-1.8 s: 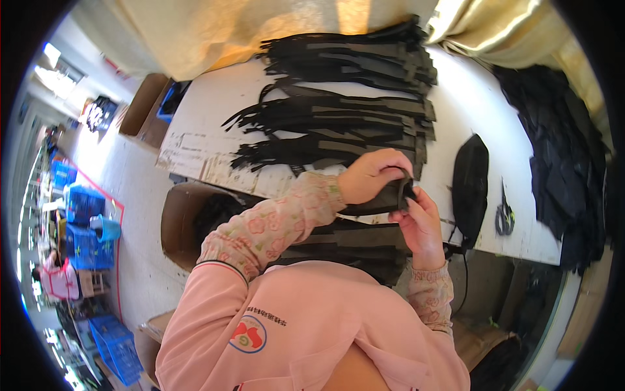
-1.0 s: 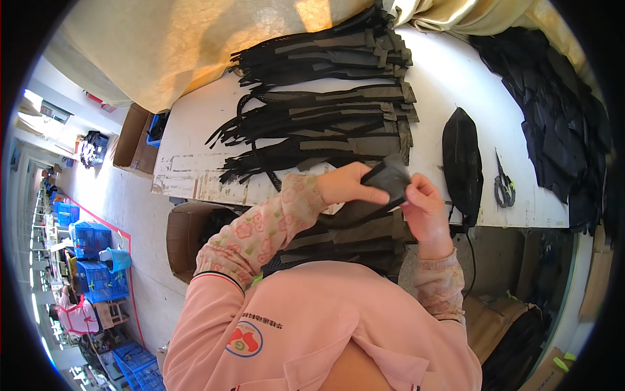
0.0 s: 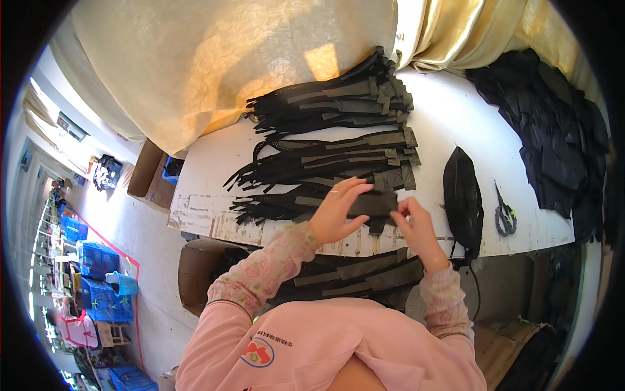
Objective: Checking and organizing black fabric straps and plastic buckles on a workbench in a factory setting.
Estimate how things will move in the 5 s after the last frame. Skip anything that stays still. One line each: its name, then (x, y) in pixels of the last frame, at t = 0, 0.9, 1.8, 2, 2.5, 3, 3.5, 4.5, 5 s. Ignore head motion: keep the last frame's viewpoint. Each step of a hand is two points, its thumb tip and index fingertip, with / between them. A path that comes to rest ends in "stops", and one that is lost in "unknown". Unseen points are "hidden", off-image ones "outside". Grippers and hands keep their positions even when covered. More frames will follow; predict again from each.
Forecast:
black and olive mesh strap: (359, 203) (369, 269) (367, 240) (362, 242) (356, 247) (382, 269) (353, 268) (353, 268) hidden
black and olive mesh strap: hidden (345, 209) (345, 209) (345, 209) (345, 209) (345, 209) (349, 206) (370, 238) (358, 242)
left hand: (370, 205)/(369, 191) (391, 250)/(388, 244) (375, 216)/(382, 212) (379, 226)/(385, 220) (383, 223)/(383, 228) (362, 290)/(383, 269) (349, 221)/(349, 203) (380, 231)/(374, 224) (372, 226)/(377, 221)
right hand: (396, 214)/(403, 213) (422, 203)/(424, 208) (384, 245)/(379, 234) (387, 232)/(389, 231) (399, 228)/(402, 231) (411, 264)/(417, 254) (380, 217)/(388, 216) (391, 208)/(397, 209) (390, 228)/(383, 229)

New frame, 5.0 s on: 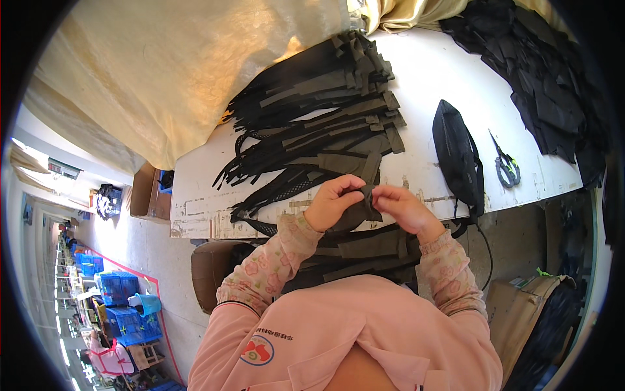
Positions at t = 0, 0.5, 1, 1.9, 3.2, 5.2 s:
black and olive mesh strap: (349, 217) (343, 226) (341, 227) (347, 243) hidden hidden
black and olive mesh strap: (325, 162) (325, 162) (325, 162) (328, 169) (340, 200) (371, 223)
left hand: (362, 199)/(365, 192) (364, 205)/(371, 197) (364, 194)/(368, 199) (356, 167)/(361, 150) (387, 216)/(376, 212) (333, 242)/(325, 234)
right hand: (380, 197)/(374, 199) (376, 202)/(378, 201) (378, 203)/(382, 206) (372, 177)/(380, 178) (393, 185)/(395, 191) (425, 203)/(434, 200)

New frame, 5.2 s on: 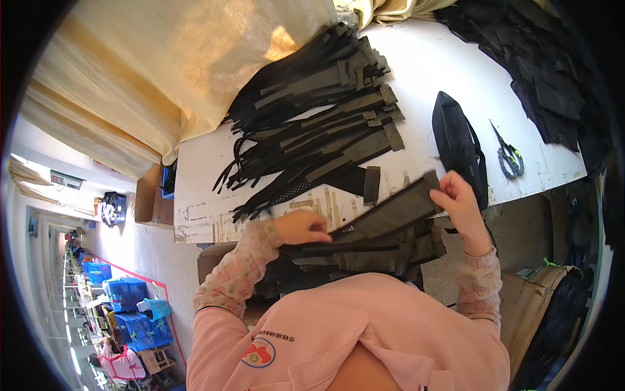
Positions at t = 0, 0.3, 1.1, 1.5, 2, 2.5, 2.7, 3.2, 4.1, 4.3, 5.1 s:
black and olive mesh strap: (371, 221) (355, 242) (355, 242) hidden hidden hidden hidden hidden hidden hidden hidden
black and olive mesh strap: (344, 179) (344, 179) (357, 209) (364, 218) (359, 233) (354, 216) (354, 225) (350, 221) (357, 239) (357, 239) hidden
black and olive mesh strap: (332, 164) (332, 164) (332, 164) (332, 164) (332, 164) (332, 164) (332, 164) (332, 164) (338, 164) (351, 161) (370, 213)
left hand: (335, 241)/(326, 233) (329, 248)/(323, 239) (372, 188)/(369, 187) (377, 200)/(368, 199) (376, 215)/(371, 209) (359, 194)/(368, 190) (367, 203)/(373, 194) (371, 197)/(376, 204) (341, 207)/(335, 198) (358, 188)/(355, 174) (390, 192)/(382, 190)
right hand: (427, 198)/(435, 195) (420, 204)/(430, 193) (377, 196)/(381, 175) (384, 193)/(384, 186) (381, 193)/(382, 203) (379, 211)/(372, 209) (379, 203)/(382, 201) (379, 201)/(384, 203) (402, 145)/(414, 142) (392, 152)/(402, 148) (399, 189)/(401, 174)

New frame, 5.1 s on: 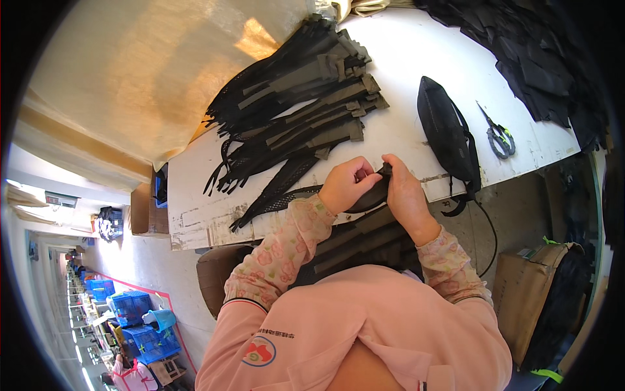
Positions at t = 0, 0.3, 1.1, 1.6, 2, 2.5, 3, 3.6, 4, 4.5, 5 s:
black and olive mesh strap: (359, 202) (363, 205) (353, 198) (347, 203) (347, 208) (352, 223) (348, 225) (345, 225) hidden hidden hidden
black and olive mesh strap: (295, 171) (295, 171) (295, 171) (295, 171) (295, 171) (295, 171) (279, 173) (340, 190) (347, 193) (359, 202) (357, 207)
left hand: (378, 180)/(370, 179) (376, 190)/(369, 188) (354, 180)/(363, 174) (365, 188)/(364, 188) (367, 192)/(370, 196) (312, 252)/(305, 241) (301, 169)/(298, 162) (335, 201)/(333, 192) (365, 168)/(364, 168) (372, 188)/(363, 184) (369, 192)/(370, 188)
right hand: (387, 176)/(388, 161) (385, 170)/(389, 169) (376, 206)/(366, 199) (375, 186)/(382, 182) (379, 183)/(383, 186) (425, 193)/(433, 193) (410, 223)/(417, 214) (388, 177)/(391, 162) (376, 182)/(377, 167) (377, 170)/(380, 166) (382, 176)/(376, 183)

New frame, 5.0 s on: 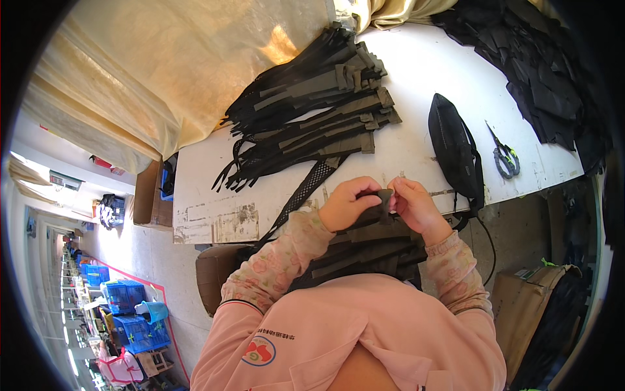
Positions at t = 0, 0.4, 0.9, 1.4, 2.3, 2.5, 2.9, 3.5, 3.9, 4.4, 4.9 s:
black and olive mesh strap: (366, 215) (355, 213) (353, 216) (361, 222) (355, 225) hidden hidden hidden hidden hidden hidden
black and olive mesh strap: (314, 178) (314, 178) (314, 178) (314, 178) (347, 179) (367, 192) (366, 194) (371, 214) (374, 221) (359, 216) (359, 222)
left hand: (378, 203)/(379, 198) (364, 186)/(373, 182) (377, 193)/(376, 199) (383, 198)/(385, 204) (340, 202)/(342, 197) (341, 224)/(345, 220) (373, 192)/(370, 186) (383, 202)/(376, 198) (386, 212)/(381, 208) (368, 190)/(376, 184) (382, 203)/(386, 201)
right hand: (391, 188)/(385, 194) (386, 200)/(381, 200) (393, 195)/(396, 193) (389, 204)/(392, 210) (407, 175)/(407, 177) (410, 158)/(407, 160) (389, 182)/(399, 168) (392, 187)/(395, 183) (394, 188)/(392, 199) (387, 204)/(382, 202) (391, 199)/(396, 198)

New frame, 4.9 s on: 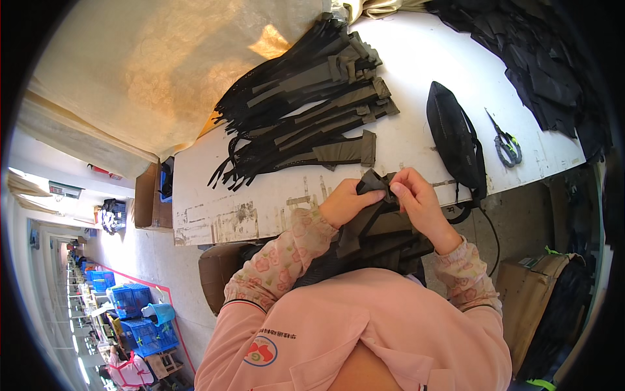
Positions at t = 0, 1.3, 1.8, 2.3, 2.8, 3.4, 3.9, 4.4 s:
black and olive mesh strap: (322, 152) (362, 187) (358, 201) (367, 208) (363, 210) (355, 204) (355, 211) (339, 212)
left hand: (382, 197)/(386, 194) (358, 194)/(371, 178) (377, 180)/(373, 178) (382, 198)/(371, 196) (375, 198)/(376, 192) (367, 187)/(372, 182) (370, 199)/(368, 203) (320, 197)/(315, 185)
right hand: (391, 192)/(396, 191) (409, 162)/(404, 162) (382, 191)/(396, 165) (390, 176)/(396, 174) (391, 181)/(387, 186) (384, 190)/(387, 188) (391, 186)/(397, 183) (412, 217)/(421, 209)

